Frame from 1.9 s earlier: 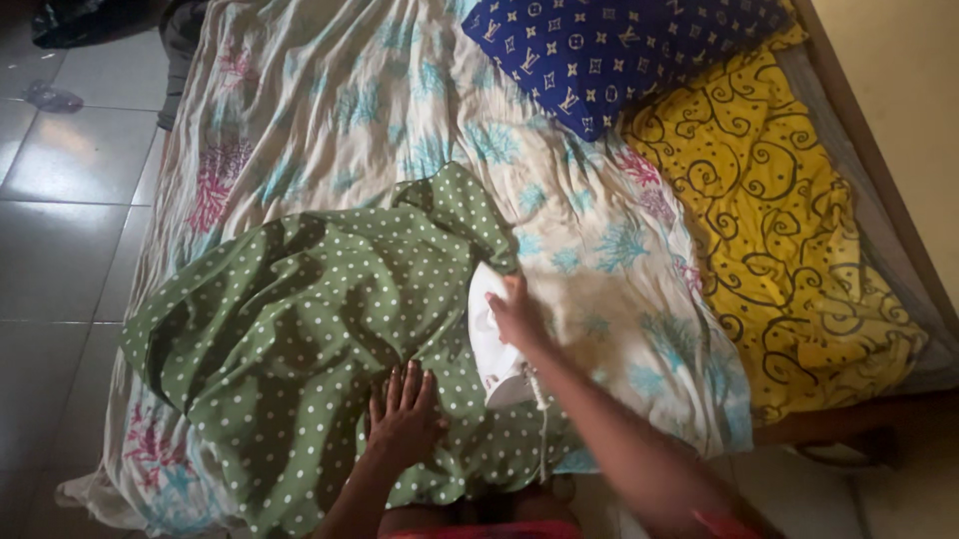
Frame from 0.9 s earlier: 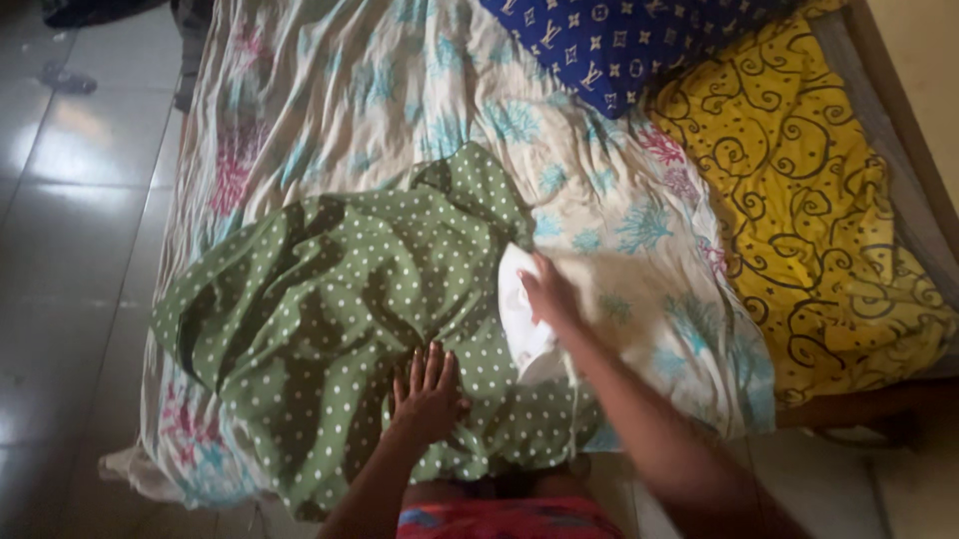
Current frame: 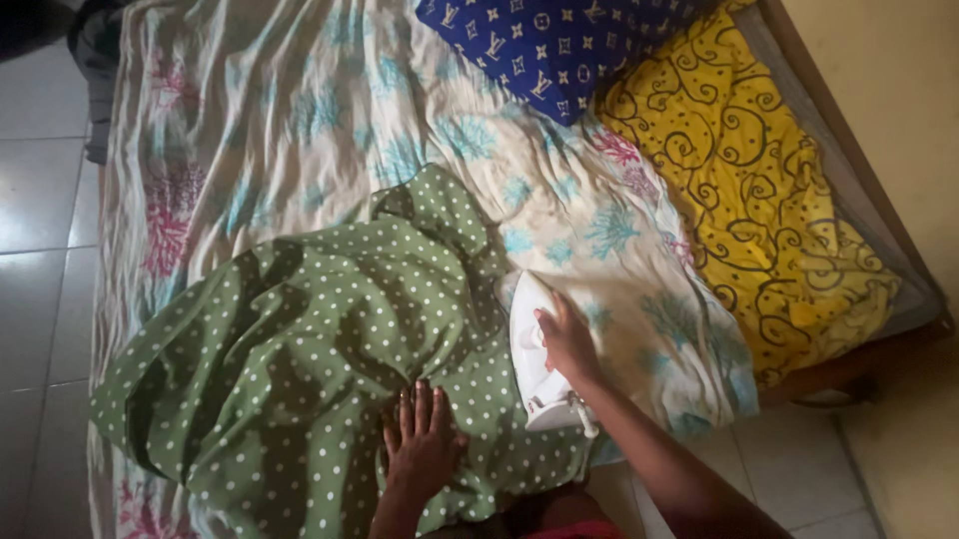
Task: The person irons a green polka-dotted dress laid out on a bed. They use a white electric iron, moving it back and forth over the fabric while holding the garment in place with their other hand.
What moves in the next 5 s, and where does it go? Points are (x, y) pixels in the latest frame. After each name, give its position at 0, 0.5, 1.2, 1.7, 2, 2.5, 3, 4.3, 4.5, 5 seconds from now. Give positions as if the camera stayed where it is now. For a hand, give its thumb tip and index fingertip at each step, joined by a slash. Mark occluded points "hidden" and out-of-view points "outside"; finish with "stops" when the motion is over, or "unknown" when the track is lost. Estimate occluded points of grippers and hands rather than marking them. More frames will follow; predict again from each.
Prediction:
white electric iron: (544, 353) (546, 391) (515, 345) (554, 399) (523, 361) (540, 380) (527, 356) (520, 377) (529, 388) (517, 342)
left hand: (464, 439)/(437, 388) (463, 439)/(436, 388) (461, 439)/(435, 390) (469, 440)/(441, 388) (469, 442)/(439, 390) (462, 447)/(434, 394) (464, 449)/(434, 395) (455, 434)/(427, 383) (458, 428)/(426, 376) (461, 406)/(430, 362)
right hand: (538, 315)/(554, 294) (536, 364)/(527, 336) (501, 308)/(510, 289) (543, 369)/(542, 342) (506, 325)/(512, 302) (526, 355)/(524, 333) (519, 313)/(517, 316) (512, 340)/(510, 316) (528, 360)/(527, 335) (516, 307)/(522, 290)

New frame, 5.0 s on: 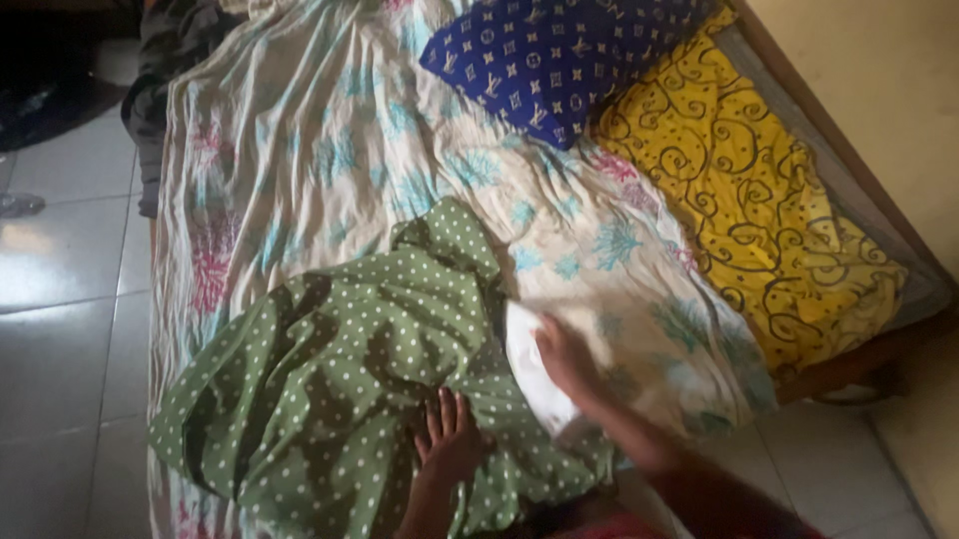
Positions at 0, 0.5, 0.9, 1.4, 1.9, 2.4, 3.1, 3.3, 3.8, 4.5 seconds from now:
white electric iron: (541, 368) (528, 357) (564, 405) (537, 359) (533, 385) (541, 386) (529, 349) (533, 364) (544, 397) (530, 364)
right hand: (537, 334)/(541, 317) (514, 321)/(518, 304) (556, 374)/(563, 347) (520, 323)/(531, 300) (520, 358)/(529, 336) (538, 357)/(552, 336) (511, 310)/(525, 290) (521, 332)/(533, 315) (533, 361)/(546, 336) (517, 331)/(528, 310)

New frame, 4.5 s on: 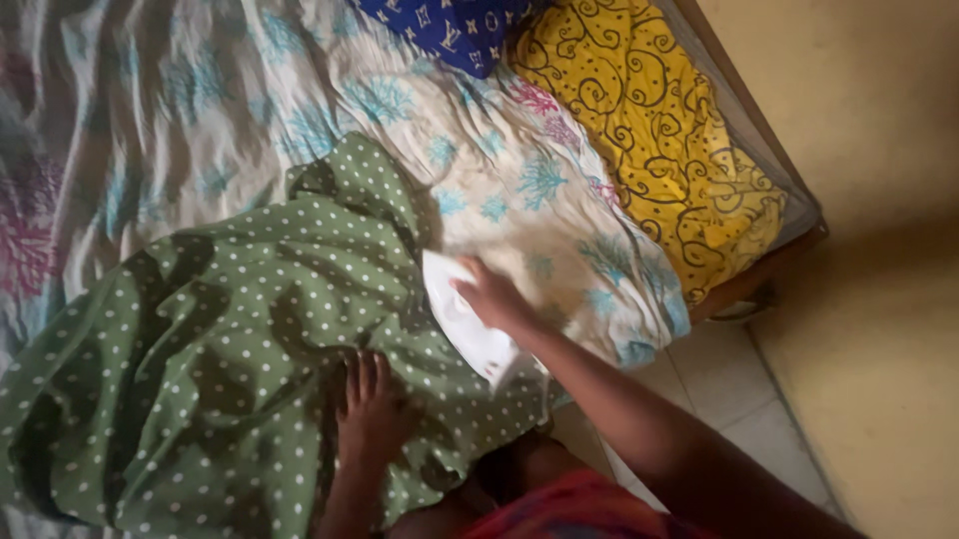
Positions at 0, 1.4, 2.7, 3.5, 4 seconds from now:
white electric iron: (469, 317) (518, 309) (534, 326) (537, 405) (534, 421)
left hand: (418, 409)/(375, 363) (482, 398)/(444, 350) (491, 401)/(443, 365) (441, 405)/(378, 399) (438, 401)/(379, 392)
right hand: (452, 283)/(461, 259) (481, 277)/(484, 250) (489, 289)/(480, 264) (486, 378)/(463, 348) (465, 390)/(445, 357)

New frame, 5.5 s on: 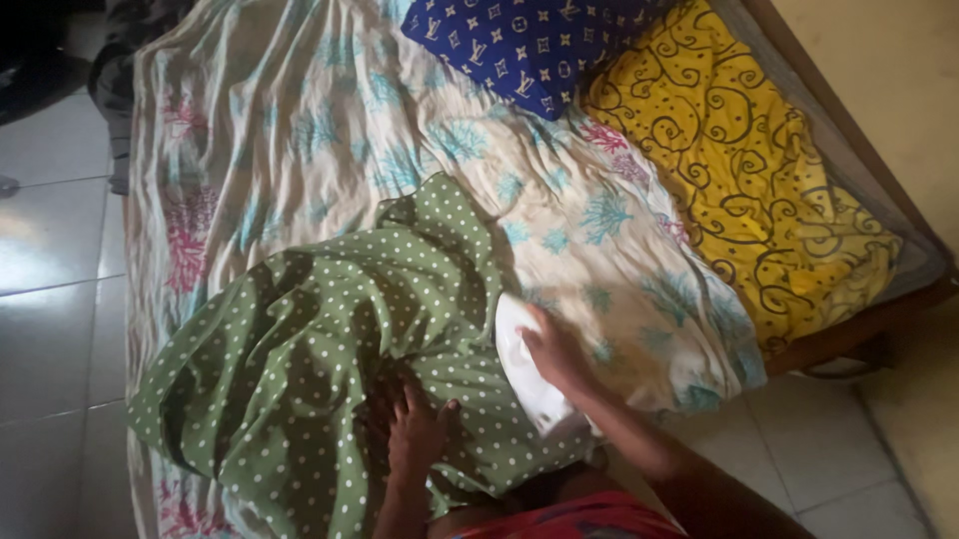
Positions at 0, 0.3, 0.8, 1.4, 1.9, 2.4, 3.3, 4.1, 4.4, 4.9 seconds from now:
white electric iron: (535, 365) (533, 351) (660, 342) (685, 338) (685, 338) (685, 338) (685, 338) (665, 311) (570, 344) (531, 333)
green polka-dotted dress: (348, 371) (348, 371) (395, 379) (390, 400) (403, 407) (392, 373) (408, 373) (381, 382) stops
left hand: (452, 406)/(402, 383) (454, 408)/(411, 373) (556, 404)/(550, 375) (562, 404)/(566, 395) (588, 363)/(586, 339) (527, 252)/(537, 270) (494, 223)/(469, 195) (513, 361)/(485, 322) (484, 363)/(465, 322) (460, 408)/(429, 349)
right hand: (519, 329)/(530, 304) (511, 315)/(515, 290) (654, 313)/(660, 294) (565, 412)/(553, 391) (583, 419)/(582, 394) (545, 355)/(536, 332) (601, 328)/(603, 291) (661, 281)/(654, 256) (572, 306)/(555, 284) (512, 287)/(515, 286)

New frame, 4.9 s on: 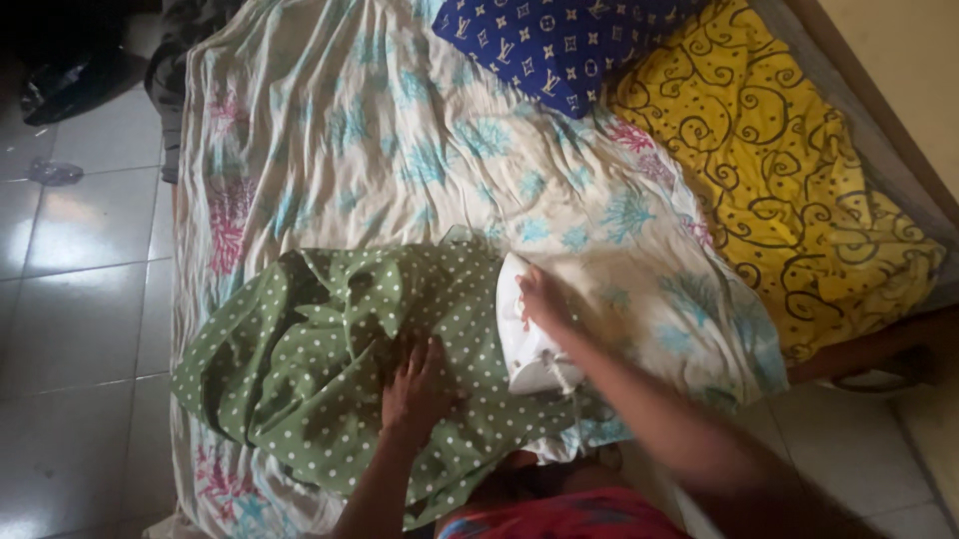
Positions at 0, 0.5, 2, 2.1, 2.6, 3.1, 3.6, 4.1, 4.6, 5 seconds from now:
white electric iron: (530, 325) (551, 370) (526, 385) (529, 388) (518, 391) (573, 348) (548, 369) (560, 366) (505, 391) (548, 386)
left hand: (459, 397)/(430, 338) (459, 420)/(424, 343) (452, 421)/(407, 364) (452, 421)/(406, 363) (454, 425)/(401, 367) (458, 429)/(410, 364) (456, 429)/(403, 361) (454, 434)/(403, 368) (462, 437)/(404, 367) (465, 439)/(408, 369)
right hand: (515, 279)/(519, 279) (531, 335)/(518, 315) (518, 368)/(502, 349) (518, 373)/(502, 353) (504, 379)/(491, 354) (558, 309)/(566, 303) (536, 335)/(541, 317) (546, 337)/(541, 320) (487, 372)/(478, 351) (530, 365)/(521, 339)

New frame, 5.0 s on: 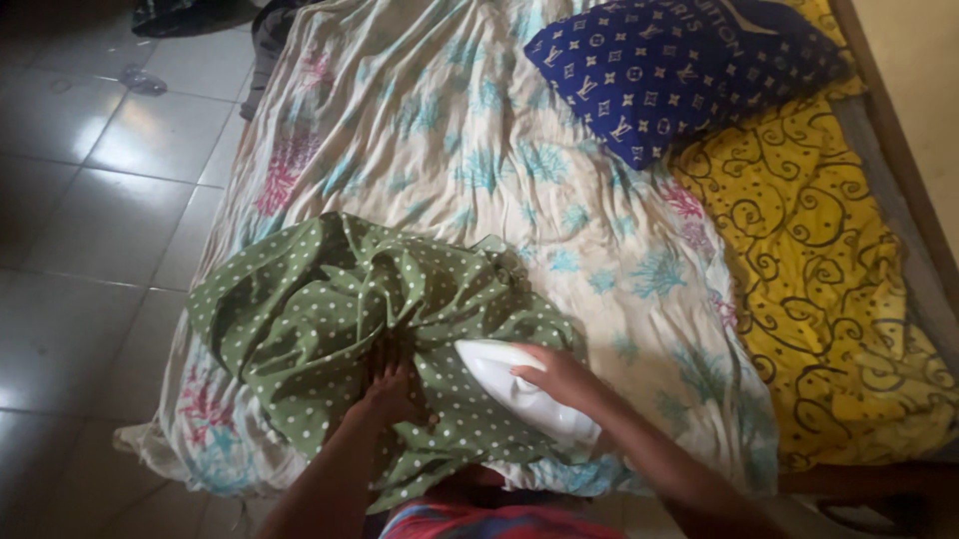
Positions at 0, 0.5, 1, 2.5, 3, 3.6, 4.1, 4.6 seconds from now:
white electric iron: (526, 391) (572, 359) (525, 380) (570, 375) (551, 399) (516, 353) (515, 376) (522, 376)
left hand: (433, 423)/(402, 341) (437, 421)/(407, 343) (437, 416)/(405, 340) (435, 418)/(405, 344) (433, 422)/(401, 344) (423, 419)/(397, 337) (411, 412)/(389, 336) (412, 412)/(385, 334)
right hand: (516, 372)/(515, 346) (574, 321)/(577, 316) (526, 352)/(534, 333) (564, 347)/(565, 323) (550, 372)/(552, 356) (519, 313)/(533, 301) (519, 348)/(535, 333) (523, 342)/(534, 321)

